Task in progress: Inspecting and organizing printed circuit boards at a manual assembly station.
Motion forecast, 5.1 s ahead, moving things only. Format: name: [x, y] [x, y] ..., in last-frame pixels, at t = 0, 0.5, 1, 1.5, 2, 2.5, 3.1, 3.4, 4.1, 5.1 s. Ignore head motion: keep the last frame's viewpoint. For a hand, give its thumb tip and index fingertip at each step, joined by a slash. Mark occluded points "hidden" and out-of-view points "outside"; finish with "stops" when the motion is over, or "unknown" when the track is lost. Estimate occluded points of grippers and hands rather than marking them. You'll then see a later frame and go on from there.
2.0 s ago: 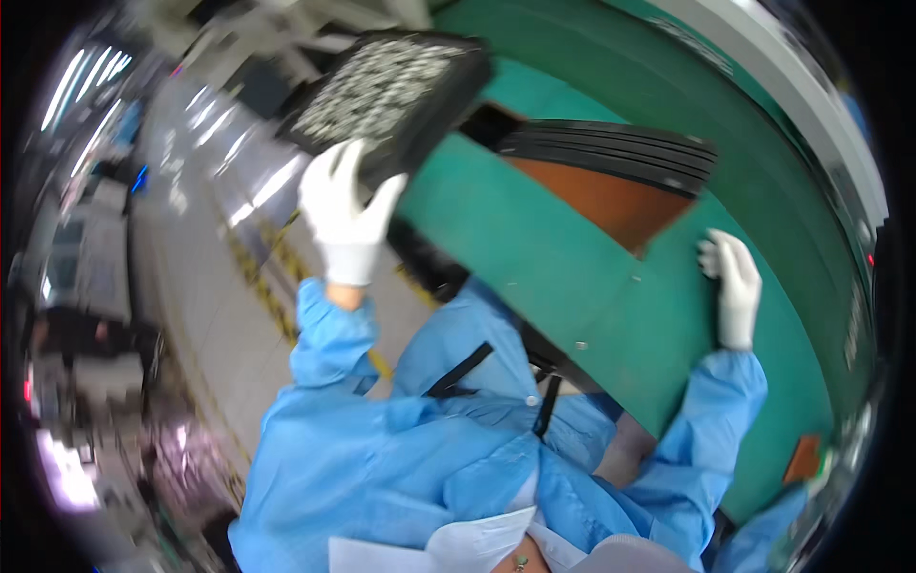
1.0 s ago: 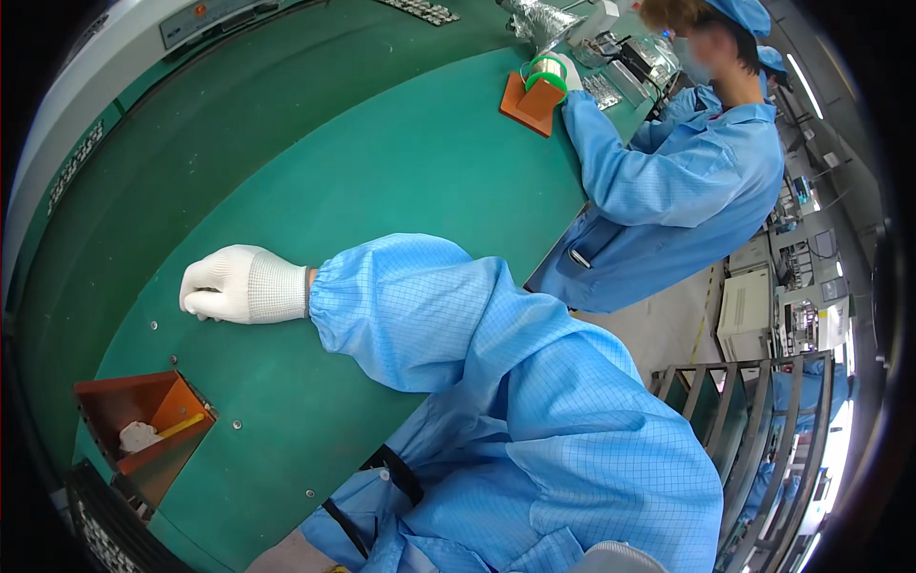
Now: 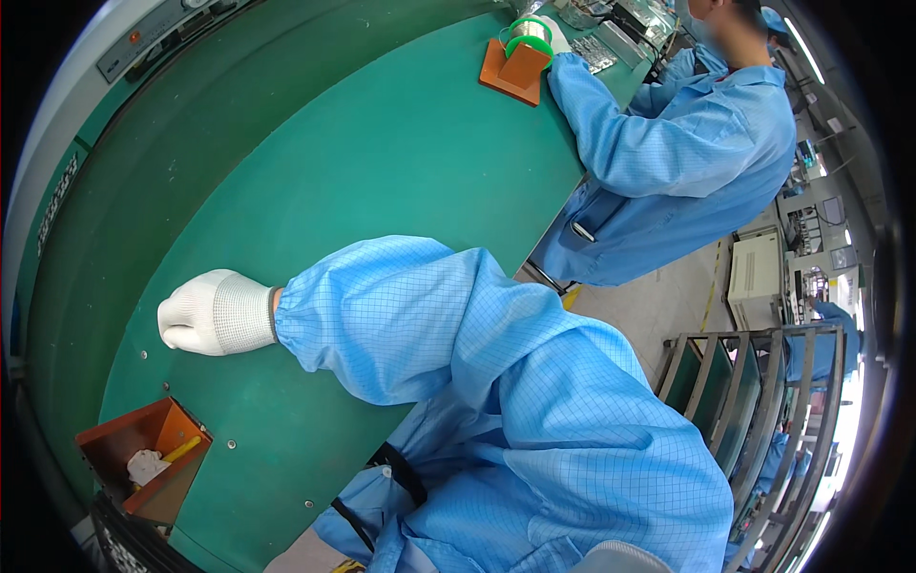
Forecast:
right hand: [172, 336]/[181, 341] [170, 340]/[180, 342] [171, 337]/[180, 339] [172, 339]/[179, 341] [171, 339]/[180, 341] [177, 351]/[185, 351] [177, 368]/[186, 361] stops

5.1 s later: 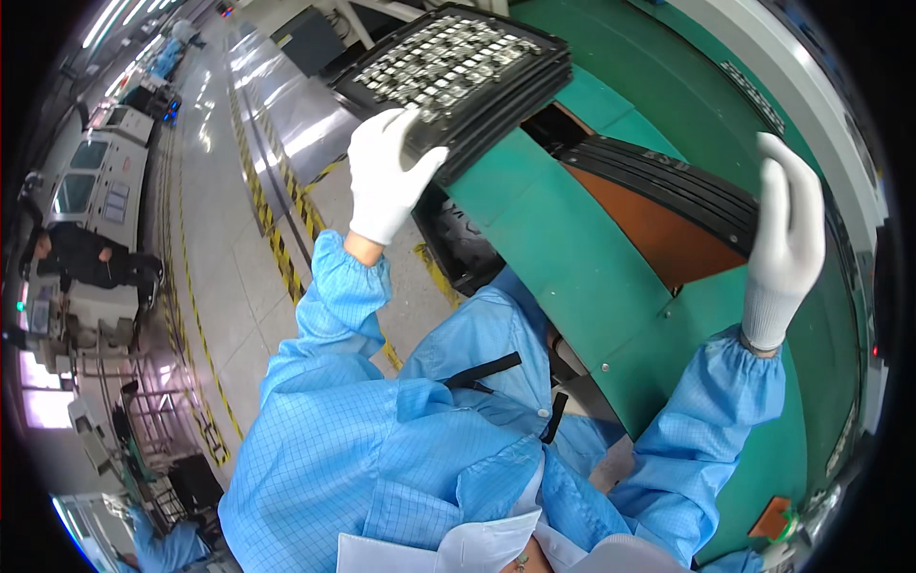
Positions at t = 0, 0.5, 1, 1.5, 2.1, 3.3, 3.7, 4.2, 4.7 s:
left hand: [441, 153]/[416, 114] [449, 142]/[446, 101] [459, 118]/[456, 88] [492, 95]/[498, 71] [515, 76]/[513, 52] [341, 74]/[340, 75] [354, 73]/[347, 62] [402, 42]/[390, 37] [437, 21]/[425, 17]
right hand: [774, 167]/[771, 138] [690, 158]/[712, 153] [688, 159]/[707, 152] [687, 162]/[708, 157] [679, 160]/[700, 154] [690, 164]/[706, 156] stops

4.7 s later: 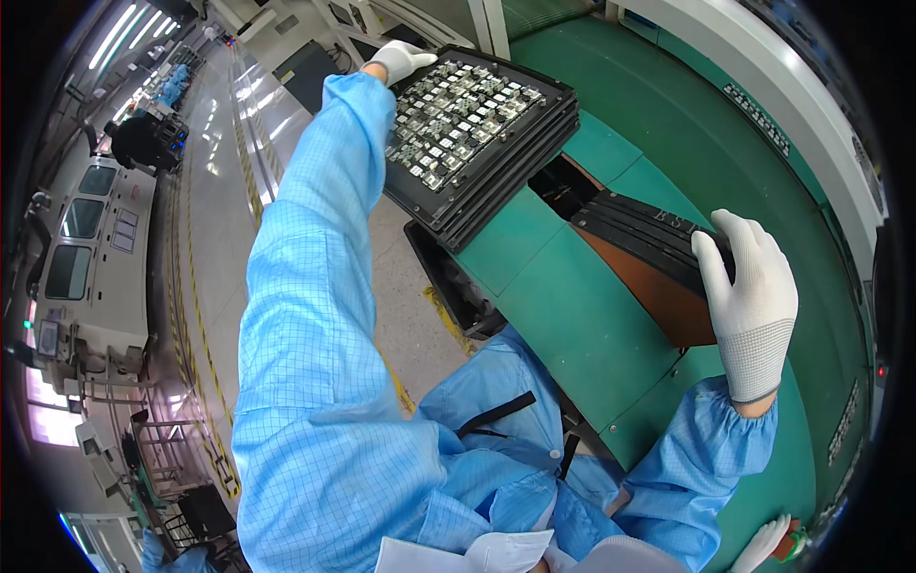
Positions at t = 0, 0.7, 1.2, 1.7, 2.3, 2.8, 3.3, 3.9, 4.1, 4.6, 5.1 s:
black printed circuit board panel: [455, 119] [455, 119] [455, 119] [455, 119] [455, 119] [455, 119] [455, 119] [437, 100] [437, 108] [464, 178] [455, 173]
left hand: [439, 62]/[426, 56] [476, 58]/[467, 41] [499, 64]/[490, 53] [473, 89]/[466, 83] [491, 111]/[514, 93] [449, 103]/[447, 93] [449, 104]/[446, 101] [473, 90]/[457, 94] [477, 93]/[466, 93] [485, 205]/[479, 192] [468, 227]/[472, 173]
right hand: [705, 238]/[727, 222] [702, 237]/[723, 221] [702, 238]/[723, 223] [704, 238]/[722, 220] [675, 256]/[693, 267] [664, 224]/[679, 240] [661, 222]/[675, 237] [689, 264]/[705, 270] [714, 255]/[736, 245] [597, 243]/[589, 187] [537, 231]/[519, 190]

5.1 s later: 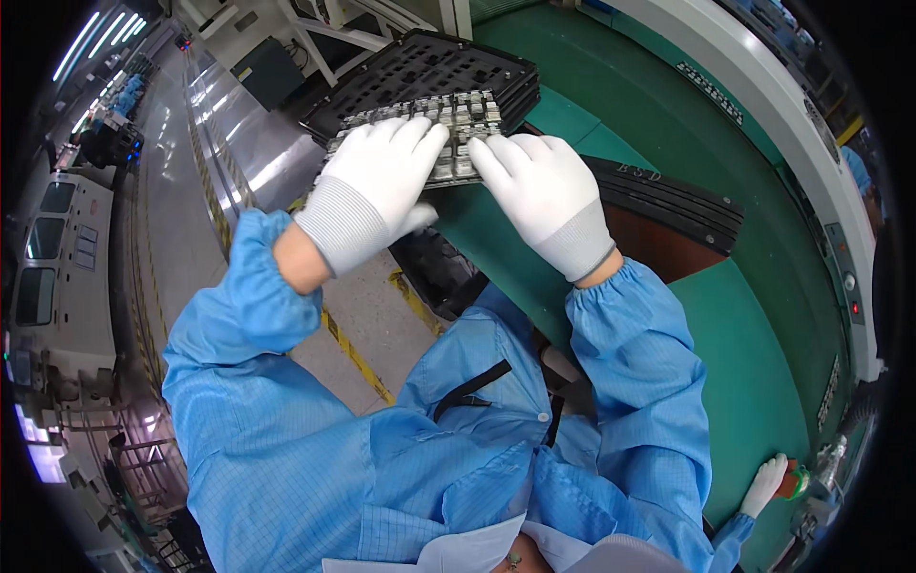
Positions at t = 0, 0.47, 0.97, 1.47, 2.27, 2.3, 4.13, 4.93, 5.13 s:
black printed circuit board panel: [422, 136] [513, 52] [642, 121] [636, 118] [566, 197] [556, 166] [581, 116] [630, 116] [614, 119]
left hand: [437, 185]/[440, 132] [435, 51]/[446, 30] [601, 65]/[583, 43] [616, 55]/[610, 43] [486, 223]/[512, 180] [473, 201]/[487, 155] [494, 135]/[525, 140] [561, 266]/[571, 254] [564, 267]/[574, 254]
right hand: [504, 184]/[485, 146] [831, 211]/[836, 176] unknown

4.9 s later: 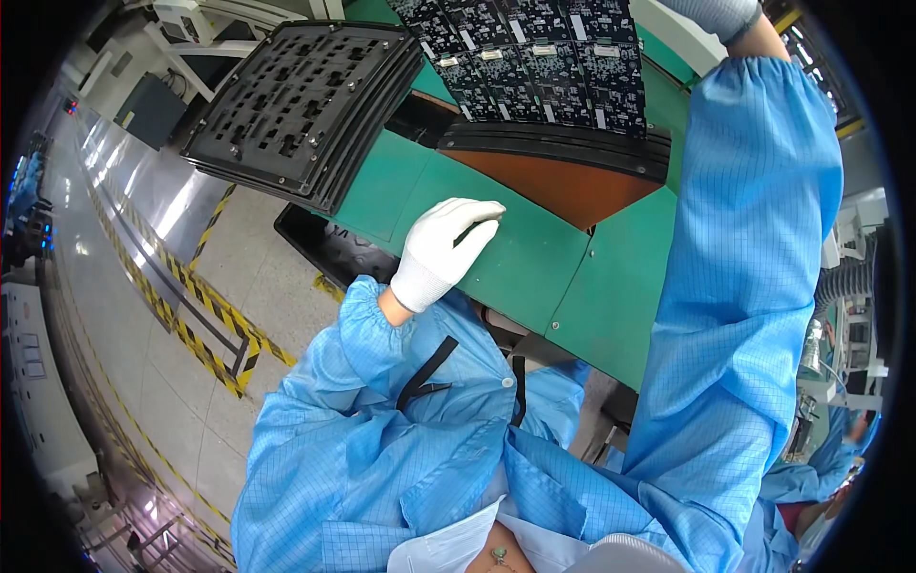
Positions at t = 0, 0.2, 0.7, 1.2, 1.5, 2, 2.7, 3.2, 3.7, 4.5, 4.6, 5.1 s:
black printed circuit board panel: [537, 60] [523, 65] [625, 84] [714, 216] [730, 276] [759, 313] [760, 281] [680, 256] [686, 244] [724, 160] stops
black printed circuit board strip: hidden hidden hidden hidden hidden hidden [770, 309] [738, 225] [756, 217] stops
left hand: [488, 228]/[495, 213] [491, 228]/[498, 212] [493, 224]/[502, 209] [642, 277]/[652, 218] [711, 249]/[714, 232] [712, 282]/[712, 267] [724, 265]/[714, 257] [654, 210]/[656, 203] [652, 203]/[663, 199] [641, 196]/[657, 206] [641, 197]/[655, 207] [663, 209]/[669, 215]
right hand: outside [560, 12]/outside [818, 136]/[807, 80] [770, 315]/[781, 291] [729, 345]/[744, 326] [763, 305]/[774, 294] [770, 274]/[779, 280] [765, 254]/[760, 248] [720, 272]/[706, 264] [715, 201]/[703, 198] [710, 204]/[698, 200] [683, 233]/[667, 225]

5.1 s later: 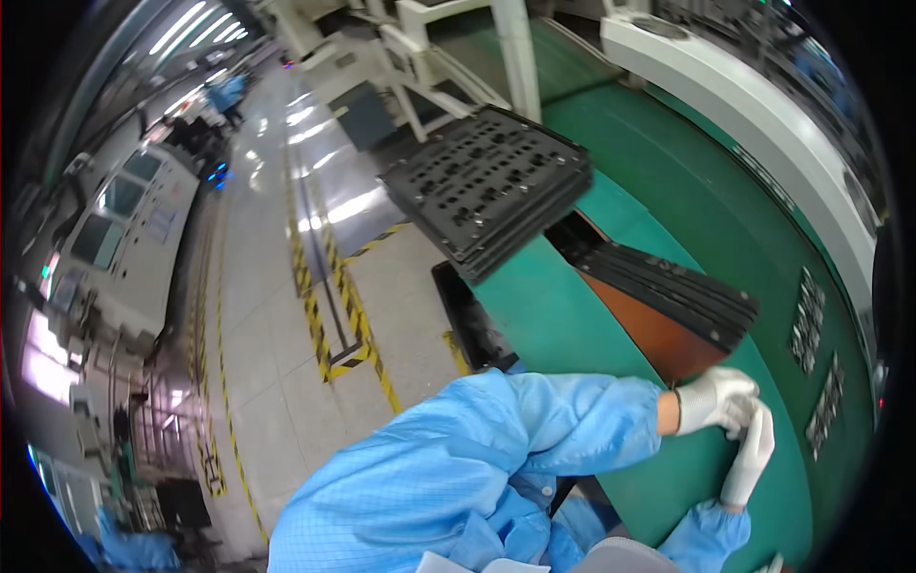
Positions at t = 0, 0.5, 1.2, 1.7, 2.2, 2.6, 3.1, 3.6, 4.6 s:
right hand: [761, 413]/[751, 401] [756, 410]/[744, 402] [748, 409]/[742, 400] [748, 409]/[741, 395] [750, 410]/[744, 395] [751, 410]/[747, 393] [750, 410]/[744, 400] [750, 408]/[743, 403] [737, 414]/[737, 405]

